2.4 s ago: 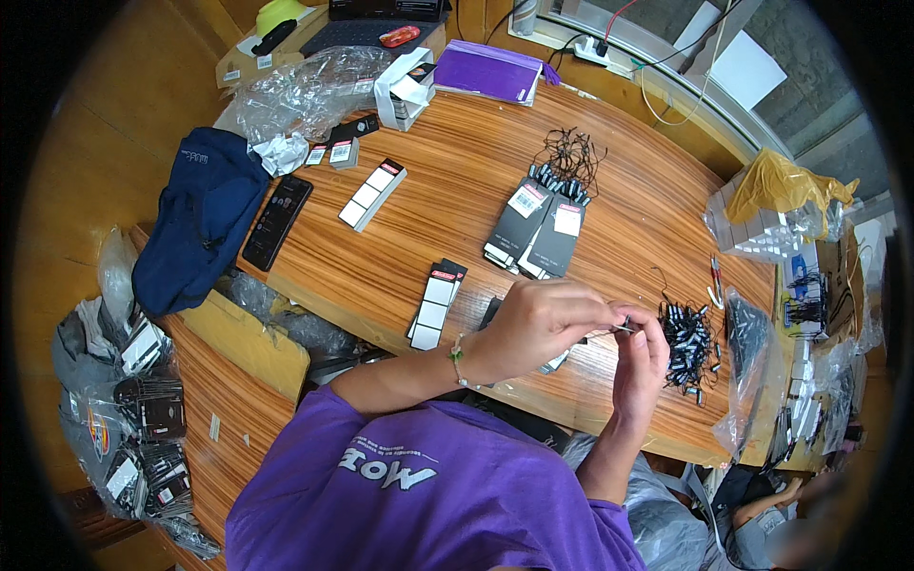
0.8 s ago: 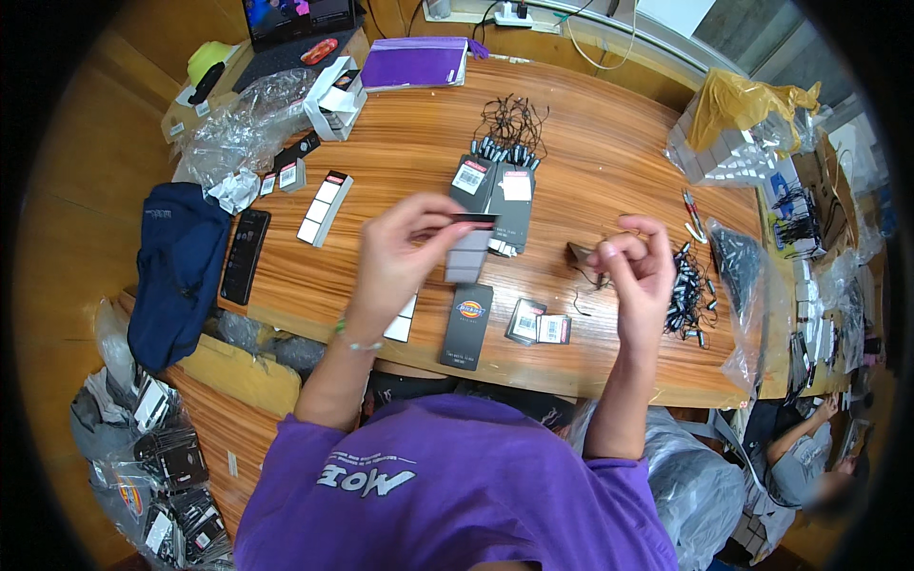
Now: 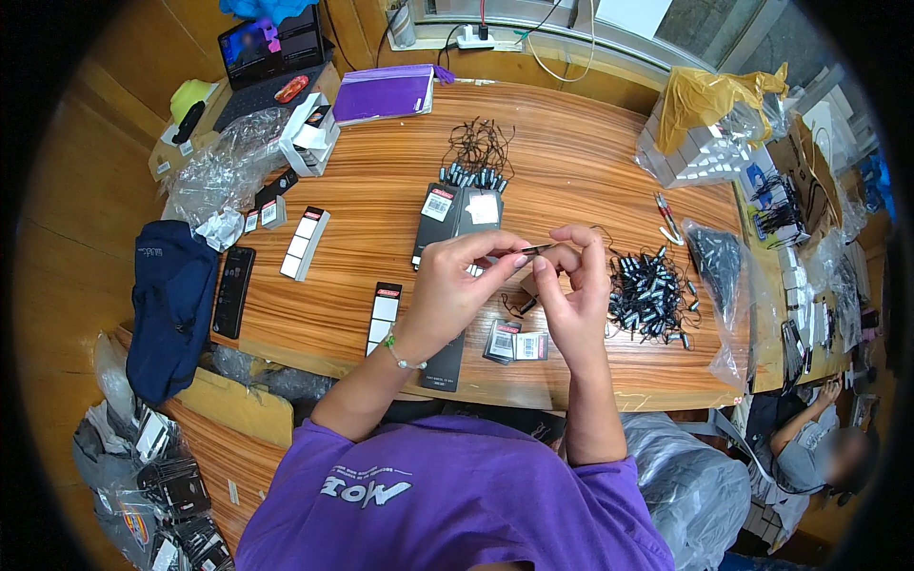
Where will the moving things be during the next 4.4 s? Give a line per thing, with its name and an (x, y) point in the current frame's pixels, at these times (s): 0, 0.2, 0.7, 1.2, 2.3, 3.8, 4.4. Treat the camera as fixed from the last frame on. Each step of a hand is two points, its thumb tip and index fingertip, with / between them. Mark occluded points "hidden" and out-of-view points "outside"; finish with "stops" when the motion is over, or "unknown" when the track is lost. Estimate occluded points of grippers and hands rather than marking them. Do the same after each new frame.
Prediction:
black hang tag with barcode label and cord: (520, 301) (520, 300) (526, 291) (513, 298) (514, 274) (502, 308) (518, 269)
long white-panel tag: (511, 258) (511, 257) (510, 232) (520, 218) hidden hidden hidden
left hand: (517, 260)/(520, 245) (519, 261)/(523, 246) (517, 260)/(528, 252) (526, 269)/(539, 261) (516, 244)/(534, 239) (519, 246)/(511, 234) (518, 276)/(520, 250)
right hand: (540, 260)/(553, 235) (541, 260)/(555, 236) (545, 259)/(556, 235) (583, 249)/(580, 247) (553, 261)/(560, 237) (542, 272)/(544, 245) (568, 229)/(559, 229)

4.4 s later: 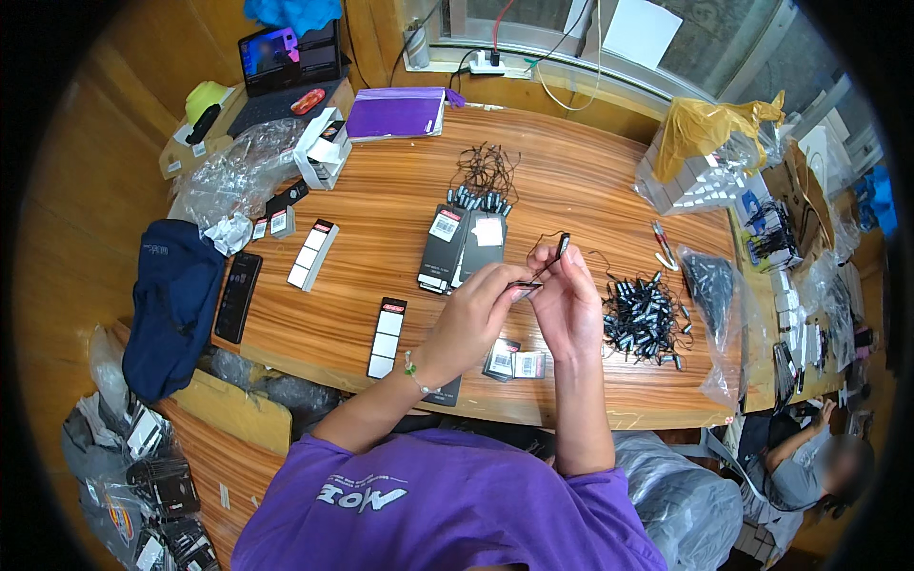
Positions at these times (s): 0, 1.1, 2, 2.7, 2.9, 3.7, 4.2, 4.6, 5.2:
black hang tag with barcode label and cord: (520, 290) (482, 259) (480, 251) stops
black Dickies hang tag: (444, 391) (444, 391) (444, 391) (444, 391) (444, 391) (444, 353) (445, 340) (500, 343) (595, 381)
small barcode tag: (528, 365) (528, 365) (528, 362) (506, 351) (505, 348) (490, 352) (480, 359) (471, 345) (591, 384)
black cord with plastic seal: hidden hidden hidden hidden hidden hidden hidden (590, 337) (613, 342)
left hand: (520, 296)/(523, 271) (477, 231)/(472, 208) (480, 359)/(477, 334) (448, 366)/(444, 324) (449, 367)/(445, 324) (445, 354)/(437, 327) (431, 333)/(432, 310) (460, 341)/(461, 316) (578, 382)/(586, 377)
right hand: (569, 253)/(560, 253) (495, 116)/(484, 115) (540, 381)/(542, 353) (518, 358)/(530, 331) (514, 358)/(526, 337) (498, 351)/(499, 338) (487, 357)/(490, 337) (588, 341)/(594, 341) (632, 339)/(631, 337)

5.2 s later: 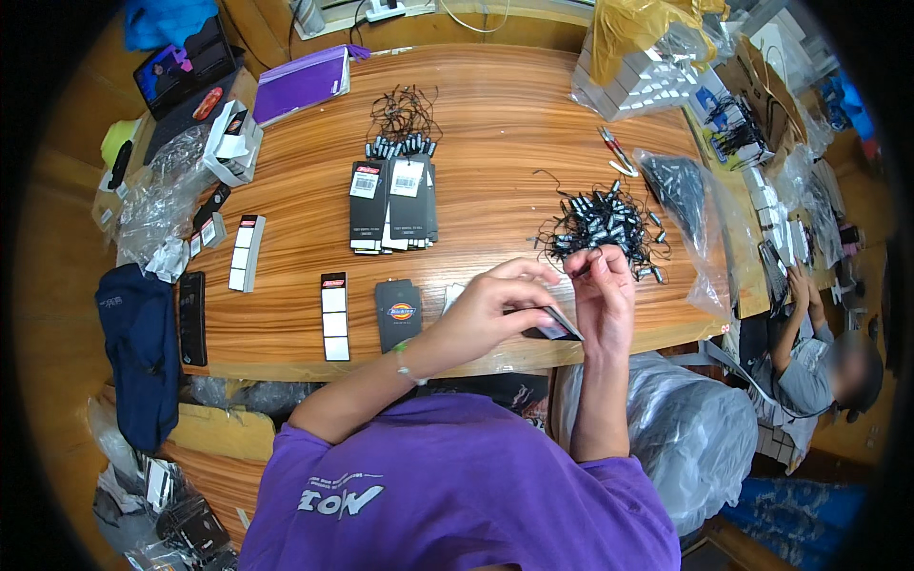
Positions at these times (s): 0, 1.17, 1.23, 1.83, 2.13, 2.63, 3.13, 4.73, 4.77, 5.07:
black Dickies hang tag: (550, 324) (497, 257) (496, 257) (499, 248) (508, 249) (505, 251) (495, 256) (516, 297) (514, 297) (531, 287)
small barcode tag: (556, 323) (501, 250) (500, 249) hidden hidden hidden hidden hidden hidden hidden
black cord with plastic seal: (577, 267) (528, 261) (527, 261) (524, 266) (518, 274) (533, 263) (514, 275) (523, 257) (513, 251) (524, 247)
long white-panel tag: (334, 317) (334, 317) (334, 317) (334, 317) (334, 317) (334, 317) (334, 317) (437, 260) (458, 256) (500, 232)
left hand: (544, 320)/(553, 313) (492, 248)/(490, 235) (493, 248)/(490, 235) (494, 258)/(496, 245) (501, 272)/(499, 257) (500, 270)/(497, 261) (497, 275)/(503, 262) (444, 239)/(439, 224) (462, 238)/(458, 225) (500, 237)/(500, 216)
right hand: (597, 260)/(597, 258) (519, 266)/(526, 268) (517, 265)/(524, 267) (518, 257)/(522, 257) (520, 257)/(517, 273) (518, 250)/(531, 245) (524, 258)/(521, 260) (519, 242)/(530, 216) (512, 243)/(522, 217) (525, 232)/(536, 207)

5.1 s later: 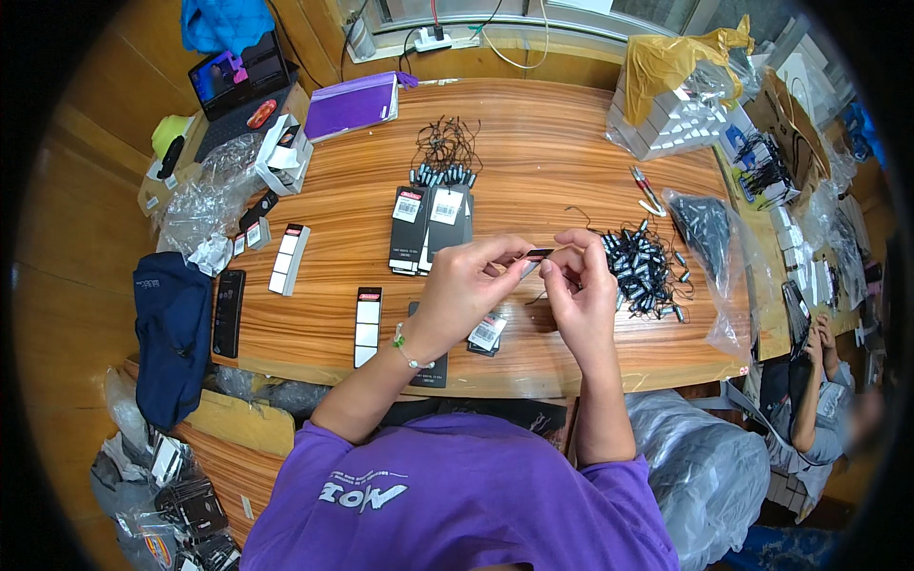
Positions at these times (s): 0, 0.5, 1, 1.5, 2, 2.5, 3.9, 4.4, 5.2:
black Dickies hang tag: (547, 313) (556, 310) (538, 296) (539, 294) (558, 299) (547, 262) (530, 314) (523, 308) (531, 320)
black cord with plastic seal: (547, 278) (546, 274) (554, 271) (570, 260) (579, 259) (568, 265) (523, 270) (532, 280) (545, 298)
long white-panel tag: (523, 261) (531, 259) (497, 217) (503, 239) (549, 285) hidden hidden hidden hidden
left hand: (525, 267)/(526, 248) (520, 268)/(529, 252) (526, 275)/(539, 263) (514, 274)/(535, 266) (502, 258)/(501, 239) (561, 300)/(542, 268) (528, 282)/(525, 262) (527, 289)/(528, 272) (535, 309)/(542, 292)
right hand: (549, 264)/(560, 241) (543, 265)/(556, 232) (557, 251)/(550, 246) (615, 232)/(606, 230) (630, 223)/(623, 219) (640, 229)/(630, 224) (551, 281)/(560, 257) (544, 287)/(554, 264) (548, 296)/(551, 277)

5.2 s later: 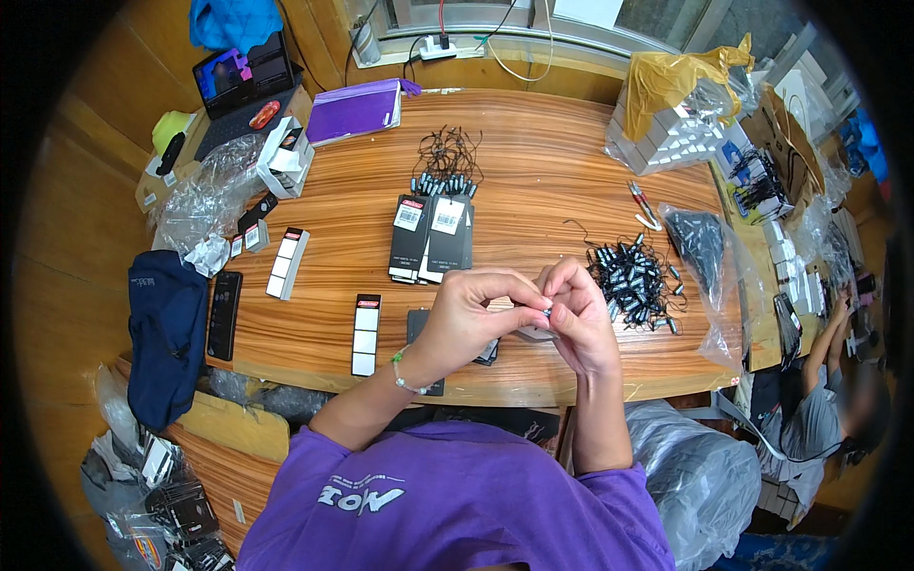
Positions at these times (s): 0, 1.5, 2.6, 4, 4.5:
black Dickies hang tag: (533, 331) (412, 231) stops
black cord with plastic seal: (547, 310) (436, 144) hidden hidden hidden
black Dickies hang tag: (421, 350) (421, 350) (422, 347) (492, 364) (561, 345)
small barcode tag: (484, 341) (484, 341) (485, 333) (497, 354) (569, 341)
black cord with plastic seal: hidden hidden hidden (630, 302) (601, 316)
left hand: (537, 320)/(544, 304) (414, 215)/(409, 195) (420, 350)/(412, 306) (486, 351)/(494, 324) (567, 340)/(575, 331)
right hand: (550, 308)/(553, 289) (449, 63)/(447, 81) (491, 340)/(500, 318) (629, 308)/(634, 296) (610, 315)/(610, 302)

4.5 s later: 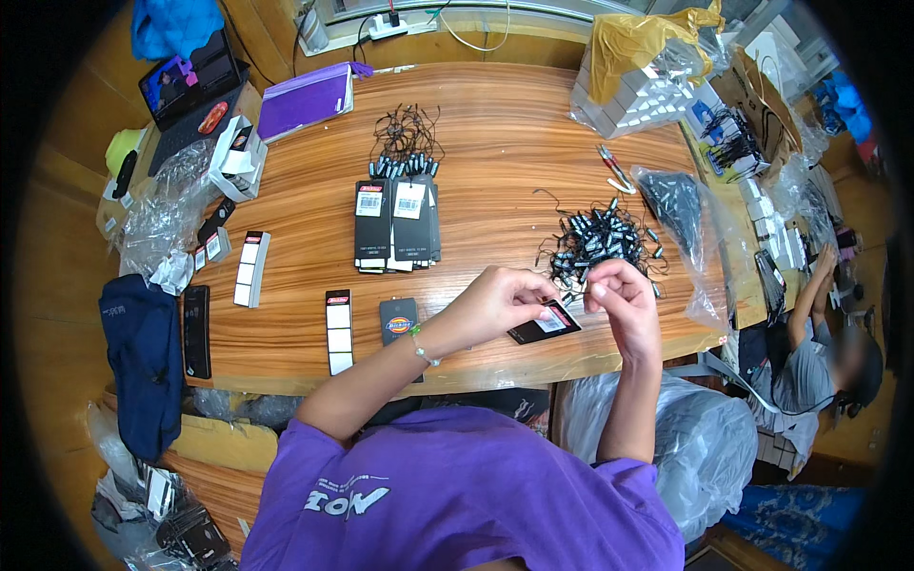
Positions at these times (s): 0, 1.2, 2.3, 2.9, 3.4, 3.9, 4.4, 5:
black Dickies hang tag: (543, 323) (514, 337) (509, 278) (508, 267) (509, 263) (520, 260) (516, 266) (512, 266)
small barcode tag: (551, 317) (524, 331) (513, 272) (507, 264) (509, 262) hidden hidden (511, 271)
black cord with plastic seal: (583, 288) (549, 304) (548, 269) (525, 275) (519, 280) (512, 294) (502, 297) (497, 300)
left hand: (548, 316)/(556, 306) (520, 327)/(529, 313) (503, 274)/(504, 253) (500, 269)/(504, 245) (502, 273)/(507, 254) (498, 284)/(513, 264) (492, 282)/(503, 266) (491, 278)/(500, 259)
right hand: (592, 287)/(591, 273) (593, 299)/(581, 318) (548, 277)/(558, 261) (529, 269)/(533, 260) (529, 266)/(535, 257) (528, 269)/(542, 250) (518, 276)/(537, 259) (513, 276)/(523, 245)

